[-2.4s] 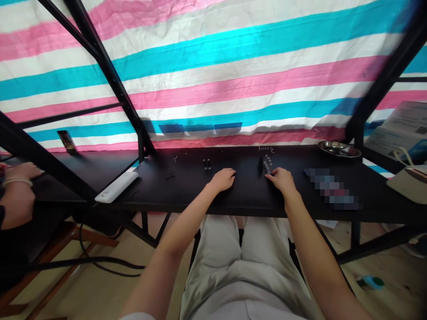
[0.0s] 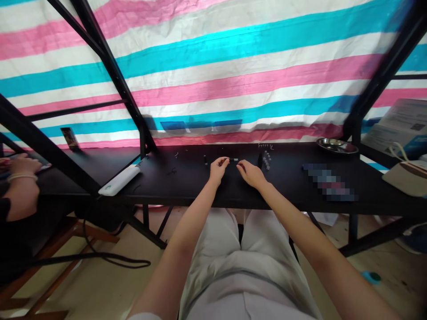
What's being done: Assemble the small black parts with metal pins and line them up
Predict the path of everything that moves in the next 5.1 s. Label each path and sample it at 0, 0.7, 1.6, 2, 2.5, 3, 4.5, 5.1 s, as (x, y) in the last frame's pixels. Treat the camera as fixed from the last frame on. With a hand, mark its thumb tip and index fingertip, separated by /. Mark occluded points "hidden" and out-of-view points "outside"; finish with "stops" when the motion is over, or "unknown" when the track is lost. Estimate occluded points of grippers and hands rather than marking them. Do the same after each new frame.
small black tube part: (231, 160) (235, 165) (231, 165) (231, 166) (226, 164) (235, 166) (258, 170) (258, 171)
gray insert with metal pin: (236, 160) (239, 165) (237, 168) (237, 168) (240, 167) (259, 171) (269, 172) (269, 172)
left hand: (228, 160)/(229, 159) (237, 166)/(237, 164) (235, 164)/(232, 165) (239, 168)/(236, 167) (231, 162)/(228, 166) (240, 169)/(238, 168) (261, 173)/(256, 172) (215, 155)/(213, 145)
right hand: (238, 167)/(237, 166) (241, 166)/(240, 170) (238, 172)/(239, 172) (239, 172)/(238, 171) (243, 172)/(242, 171) (257, 175)/(256, 175) (266, 173)/(270, 172) (275, 171)/(275, 170)

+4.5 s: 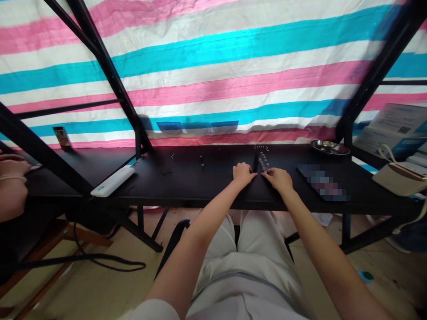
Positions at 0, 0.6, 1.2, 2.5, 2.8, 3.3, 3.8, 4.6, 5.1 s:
small black tube part: (202, 160) (202, 159) (203, 158) (223, 166) stops
gray insert with metal pin: (202, 164) hidden hidden (226, 166) stops
left hand: (258, 174)/(252, 173) (212, 155)/(210, 146) (205, 159)/(205, 159) (225, 164)/(226, 163) (225, 164)/(226, 164) (224, 163)/(224, 165) (222, 163)/(224, 165) stops
right hand: (262, 174)/(266, 173) (271, 172)/(271, 171) (274, 170)/(276, 170) (230, 166)/(229, 168) (230, 166)/(230, 170) (227, 168)/(229, 171) stops

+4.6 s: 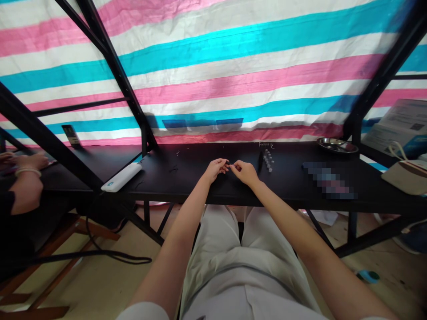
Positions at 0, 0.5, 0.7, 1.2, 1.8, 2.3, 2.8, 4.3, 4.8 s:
small black tube part: (226, 163) (225, 161) (223, 161) (224, 162) (226, 162) (226, 162) (220, 161) (258, 172) (258, 171)
gray insert with metal pin: (230, 164) (230, 164) (229, 163) (231, 166) (231, 164) (231, 164) (227, 163) (272, 172) (272, 172)
left hand: (227, 160)/(228, 162) (226, 157)/(227, 163) (224, 155)/(224, 163) (226, 156)/(226, 164) (232, 163)/(229, 166) (230, 160)/(229, 164) (223, 157)/(219, 161) (263, 176)/(257, 173) (261, 174)/(258, 166)
right hand: (231, 166)/(233, 169) (232, 166)/(234, 170) (232, 166)/(234, 168) (231, 169)/(231, 169) (232, 167)/(232, 169) (233, 168)/(233, 171) (232, 168)/(231, 169) (269, 174)/(273, 173) (270, 174)/(273, 174)

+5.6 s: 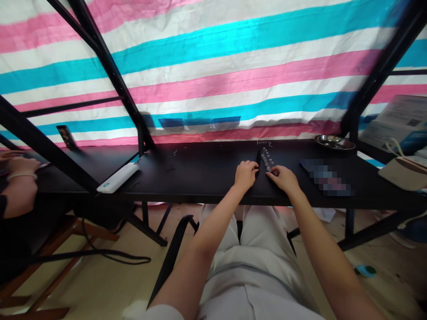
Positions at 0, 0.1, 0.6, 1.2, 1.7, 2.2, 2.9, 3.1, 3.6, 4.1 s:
small black tube part: (256, 169) (256, 168) (244, 160) (219, 157) (223, 156) (229, 160) (228, 162) (227, 162) (226, 160) (209, 155)
gray insert with metal pin: (270, 171) (269, 170) (263, 170) (228, 160) (230, 161) (232, 163) (232, 164) (231, 164) (230, 163) hidden
left hand: (257, 170)/(259, 168) (256, 168)/(257, 167) (244, 159)/(243, 159) (219, 156)/(218, 157) (223, 158)/(224, 154) (228, 164)/(231, 154) (228, 162)/(229, 160) (227, 161)/(229, 160) (230, 164)/(229, 164) (212, 160)/(211, 160)
right hand: (268, 173)/(270, 173) (267, 173)/(270, 173) (262, 176)/(263, 176) (229, 168)/(230, 168) (230, 167)/(231, 167) (232, 165)/(233, 166) (231, 166)/(233, 166) (231, 166)/(233, 166) (231, 165)/(231, 166) (231, 167)/(228, 165)

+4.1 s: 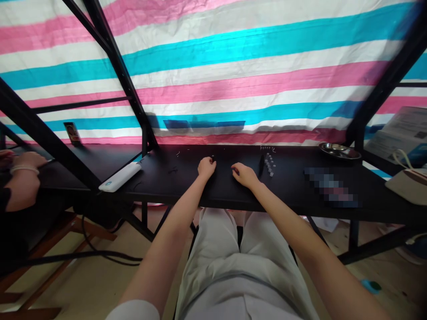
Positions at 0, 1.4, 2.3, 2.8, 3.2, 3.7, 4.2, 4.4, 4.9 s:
small black tube part: (260, 172) (260, 172) (260, 172) (260, 172) (260, 172) (260, 170) (225, 162) stops
small black tube part: (213, 158) (201, 160) stops
gray insert with metal pin: (272, 174) (272, 174) (272, 174) (272, 174) (273, 173) (273, 173) (245, 167) (237, 159) (233, 164)
left hand: (215, 163)/(214, 164) (206, 162)/(196, 155) (210, 158)/(203, 148) (225, 167)/(229, 157) (254, 175)/(264, 165) (259, 173)/(259, 171) (226, 164)/(227, 162) stops
right hand: (234, 171)/(231, 169) (234, 172)/(231, 171) (262, 164)/(258, 160) (277, 174)/(276, 171) (271, 175)/(273, 174) (270, 174)/(273, 175) (245, 169)/(245, 169) (239, 163)/(238, 162) (239, 167)/(237, 166)

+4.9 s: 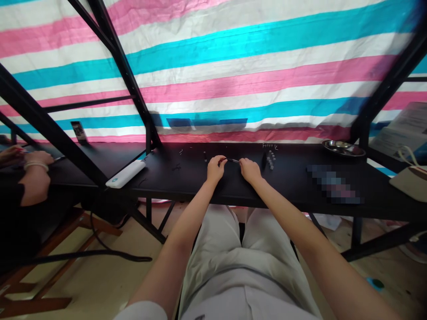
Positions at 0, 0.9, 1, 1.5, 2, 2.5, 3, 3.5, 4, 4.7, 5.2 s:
small black tube part: (227, 159) (225, 160) (225, 160) (226, 161) (229, 164) (229, 163) (230, 163) (229, 164) (220, 162) (209, 156) (210, 155)
left hand: (225, 160)/(226, 159) (224, 160)/(225, 158) (224, 161)/(225, 158) (224, 162)/(226, 159) (229, 165)/(231, 163) (229, 164)/(230, 162) (233, 166)/(232, 164) (231, 168)/(229, 168) (223, 166)/(220, 166) (212, 161)/(211, 162) (212, 161)/(210, 162)
right hand: (241, 164)/(239, 163) (240, 164)/(238, 163) (240, 164)/(238, 163) (242, 164)/(239, 162) (239, 165)/(236, 163) (235, 167)/(235, 164) (234, 167)/(234, 168) (233, 171)/(230, 170) stops

